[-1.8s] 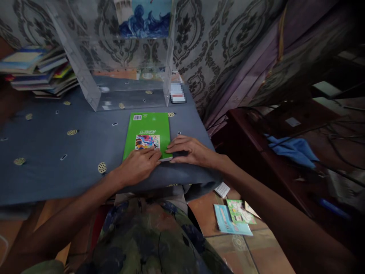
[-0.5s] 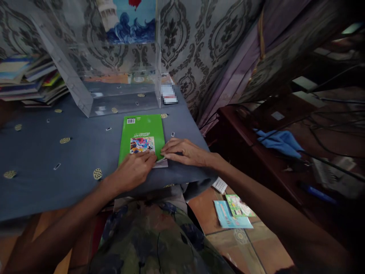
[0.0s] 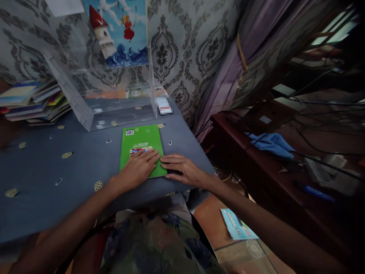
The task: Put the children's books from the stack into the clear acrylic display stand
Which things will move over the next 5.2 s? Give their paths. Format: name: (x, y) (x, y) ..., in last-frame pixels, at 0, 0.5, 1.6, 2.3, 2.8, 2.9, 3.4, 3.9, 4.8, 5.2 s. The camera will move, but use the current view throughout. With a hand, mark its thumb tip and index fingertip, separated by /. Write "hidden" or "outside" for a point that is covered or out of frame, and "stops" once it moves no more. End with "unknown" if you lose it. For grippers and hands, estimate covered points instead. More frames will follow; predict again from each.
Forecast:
left hand: (155, 163)/(160, 155) (155, 171)/(164, 164) (130, 193)/(141, 178) (128, 193)/(132, 178) (129, 187)/(138, 175) (128, 183)/(136, 172) (130, 145)/(131, 135) (128, 135)/(131, 128) (131, 138)/(131, 128) (145, 162)/(146, 145)
right hand: (165, 177)/(158, 168) (165, 176)/(161, 169) (170, 183)/(159, 173) (172, 173)/(162, 167) (171, 171)/(161, 164) (168, 173)/(158, 166) (141, 186)/(133, 180) (129, 174)/(119, 162) (144, 132)/(143, 123) unknown

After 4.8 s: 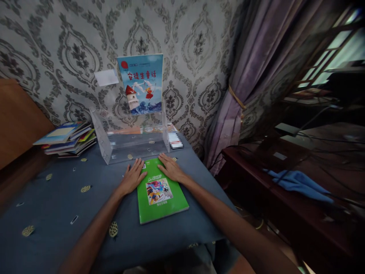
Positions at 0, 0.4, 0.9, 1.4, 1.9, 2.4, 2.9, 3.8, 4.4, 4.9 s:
green Journey to the West children's book: (159, 186) (158, 187) (158, 187) (158, 187) (158, 187) (164, 216) (169, 242) (155, 181) stops
left hand: (145, 172)/(145, 162) (160, 201)/(161, 181) (180, 215)/(191, 203) (179, 216)/(186, 204) (154, 197)/(152, 180) (158, 259)/(155, 212) (140, 271)/(160, 252) (138, 180)/(136, 172) (141, 169)/(141, 163) (136, 167)/(139, 158)

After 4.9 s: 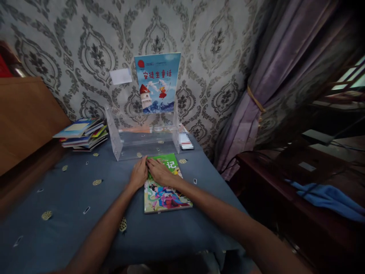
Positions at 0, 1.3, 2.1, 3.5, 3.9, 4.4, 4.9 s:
left hand: (145, 166)/(148, 157) (142, 168)/(149, 165) (160, 169)/(163, 163) (183, 208)/(193, 205) (183, 209)/(190, 205) (184, 222)/(182, 202) (162, 222)/(160, 194)
right hand: (150, 170)/(146, 163) (174, 161)/(167, 156) (174, 155)/(168, 151) (169, 162)/(167, 154) (170, 170)/(167, 162) (180, 195)/(172, 181) (180, 196)/(172, 182)

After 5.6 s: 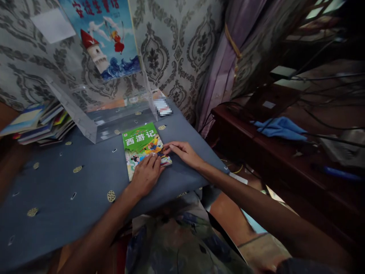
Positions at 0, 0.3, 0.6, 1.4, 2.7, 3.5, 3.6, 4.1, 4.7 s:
green Journey to the West children's book: (145, 148) (145, 148) (146, 148) (146, 148) (133, 154) (137, 157) (137, 158) (146, 148) (147, 146)
left hand: (163, 167)/(161, 158) (161, 163)/(160, 159) (159, 161)/(158, 162) (160, 153)/(160, 146) (152, 142)/(151, 145) (130, 148)/(129, 143) (127, 150)/(125, 147) (131, 145)/(130, 146) (130, 139)/(130, 132)
right hand: (168, 145)/(162, 149) (169, 146)/(163, 153) (169, 145)/(163, 154) (171, 165)/(163, 163) (145, 193)/(139, 185) (151, 148)/(152, 140) (149, 145)/(151, 138) (149, 132)/(146, 127) (148, 133)/(147, 125)

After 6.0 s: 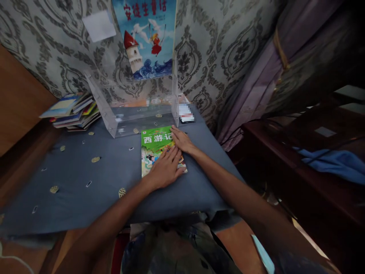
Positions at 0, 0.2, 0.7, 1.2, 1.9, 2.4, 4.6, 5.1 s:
green Journey to the West children's book: (162, 151) (161, 151) (161, 151) (162, 151) (162, 149) (162, 146) (157, 153) (152, 138)
left hand: (185, 166)/(182, 150) (186, 170)/(184, 154) (160, 154)/(164, 150) unknown
right hand: (170, 133)/(167, 129) (169, 134)/(167, 130) (166, 156)/(168, 145) (164, 150)/(167, 139) (167, 145)/(169, 134) (177, 131)/(174, 135) (184, 139)/(178, 125) (182, 138)/(176, 122)

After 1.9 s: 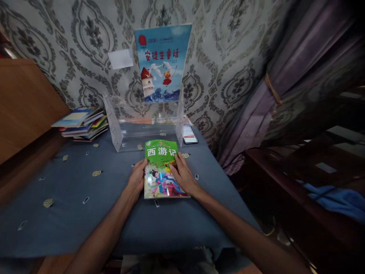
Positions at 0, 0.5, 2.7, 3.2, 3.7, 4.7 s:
green Journey to the West children's book: (164, 168) (166, 166) (162, 174) (158, 158) (159, 153) (153, 150)
left hand: (151, 158)/(150, 160) (149, 156)/(150, 154) (157, 163)/(154, 166) unknown
right hand: (170, 166)/(172, 154) (181, 153)/(178, 156) (189, 163)/(182, 147) (187, 161)/(182, 145) (184, 151)/(180, 144) (183, 154)/(181, 140)

